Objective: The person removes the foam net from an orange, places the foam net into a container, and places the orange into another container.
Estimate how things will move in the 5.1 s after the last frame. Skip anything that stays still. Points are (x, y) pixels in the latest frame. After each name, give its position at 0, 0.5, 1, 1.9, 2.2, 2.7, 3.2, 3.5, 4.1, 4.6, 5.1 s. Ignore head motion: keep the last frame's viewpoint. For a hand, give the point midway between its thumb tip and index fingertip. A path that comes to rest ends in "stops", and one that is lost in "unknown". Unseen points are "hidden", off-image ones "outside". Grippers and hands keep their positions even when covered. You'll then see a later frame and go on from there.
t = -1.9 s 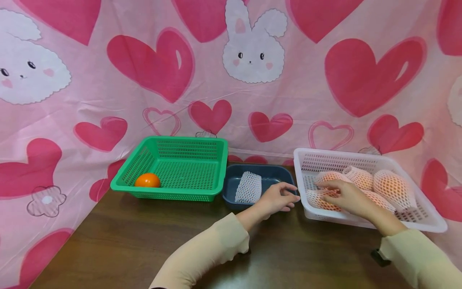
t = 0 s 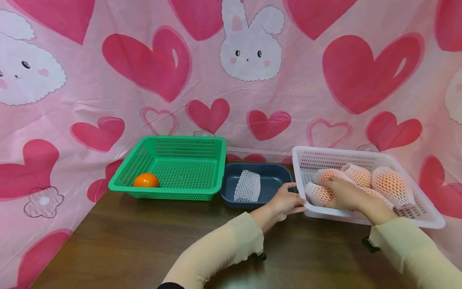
orange: (325, 195) (325, 192) (325, 189) (322, 186) (313, 191) (297, 202) (280, 213) (270, 220) (261, 227) (258, 232) (259, 233)
white foam net: (321, 194) (322, 191) (322, 188) (320, 186) (310, 191) (295, 203) (278, 214) (269, 221) (261, 228) stops
left hand: (305, 195) (305, 195) (304, 194) (299, 196) (293, 196) (280, 204) (267, 219) (263, 221) (259, 218) (258, 222) (260, 225)
right hand: (321, 198) (322, 194) (324, 191) (319, 189) (309, 192) (296, 201) (277, 212) (270, 216) (263, 221) (261, 225) (266, 230)

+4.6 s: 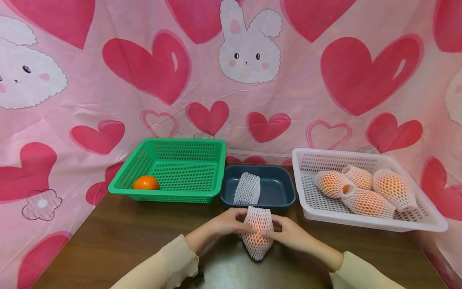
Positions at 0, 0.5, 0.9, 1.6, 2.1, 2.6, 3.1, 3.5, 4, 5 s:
orange: (258, 234) (258, 236) (259, 236) (258, 239) (259, 241) (258, 244) (257, 240) (253, 238) (250, 240) (244, 238)
white foam net: (258, 233) (258, 233) (258, 233) (258, 237) (259, 237) (258, 240) (257, 235) (255, 233) (254, 230) (251, 217)
left hand: (257, 225) (259, 228) (258, 229) (257, 229) (259, 232) (256, 234) (255, 229) (257, 232) (255, 229) (249, 226)
right hand: (260, 228) (265, 233) (269, 233) (265, 233) (263, 230) (264, 237) (263, 237) (263, 240) (262, 233) (258, 220)

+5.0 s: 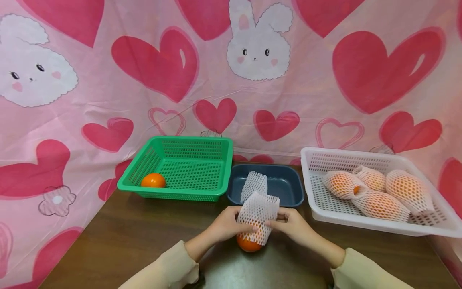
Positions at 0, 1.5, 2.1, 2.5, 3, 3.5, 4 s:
orange: (250, 238) (253, 240) (253, 240) (254, 239) (247, 223) (226, 198) (208, 182)
white foam net: (258, 217) (245, 183) (246, 186) (245, 186) (244, 185) (248, 177) (248, 177)
left hand: (256, 226) (262, 239) (261, 240) (263, 235) (255, 218) (232, 191) (213, 173)
right hand: (265, 221) (251, 181) (248, 196) (247, 193) (244, 185) (232, 181) (228, 178)

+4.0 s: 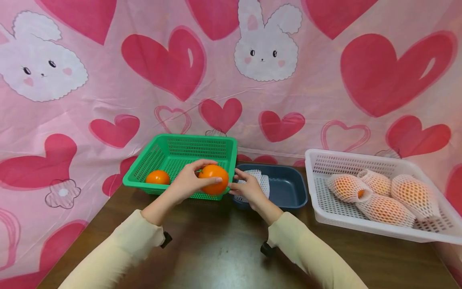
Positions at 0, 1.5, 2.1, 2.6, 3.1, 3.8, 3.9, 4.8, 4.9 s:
orange: (213, 180) (184, 178) (182, 179) (179, 179) stops
left hand: (218, 172) (189, 178) (187, 180) (184, 181) (185, 180) (192, 167) (195, 166) (229, 163) (233, 164)
right hand: (231, 177) (232, 177) (232, 177) (232, 178) (232, 178) (231, 180) (232, 181) (273, 175) (278, 174)

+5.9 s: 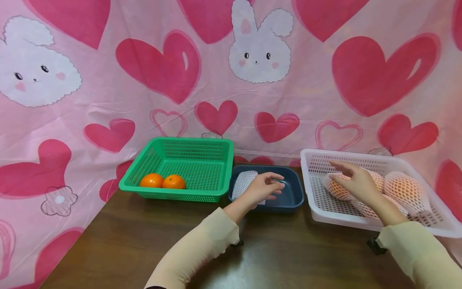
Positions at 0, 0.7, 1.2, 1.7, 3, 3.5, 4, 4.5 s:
orange: (340, 187) (341, 186) (341, 185) (340, 185) (338, 182) (335, 179) (322, 181) (297, 197)
white foam net: (338, 186) (339, 185) (339, 184) (338, 184) (336, 182) (332, 178) (320, 180) (295, 196)
left hand: (285, 183) (308, 192) (312, 194) (311, 194) (310, 196) (305, 194) (294, 198) (276, 205)
right hand: (332, 169) (340, 179) (339, 183) (340, 186) (337, 184) (334, 178) (321, 183) (295, 197)

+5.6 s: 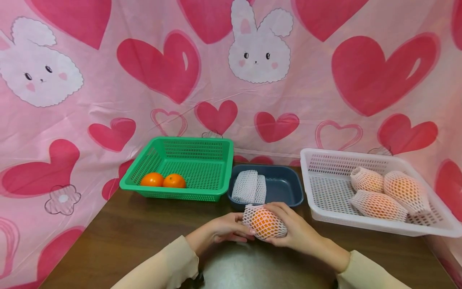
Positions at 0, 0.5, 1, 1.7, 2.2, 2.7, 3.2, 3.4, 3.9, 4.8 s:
orange: (266, 223) (260, 232) (259, 232) (263, 238) (265, 241) (264, 241) (265, 239) (264, 237) (265, 239) (260, 238)
white foam net: (264, 222) (259, 230) (258, 231) (264, 238) (266, 241) (265, 241) (265, 239) (265, 237) (266, 240) (262, 239)
right hand: (265, 226) (259, 234) (259, 234) (262, 219) (262, 227) (261, 226) (263, 228) (265, 224) (263, 231) (261, 227)

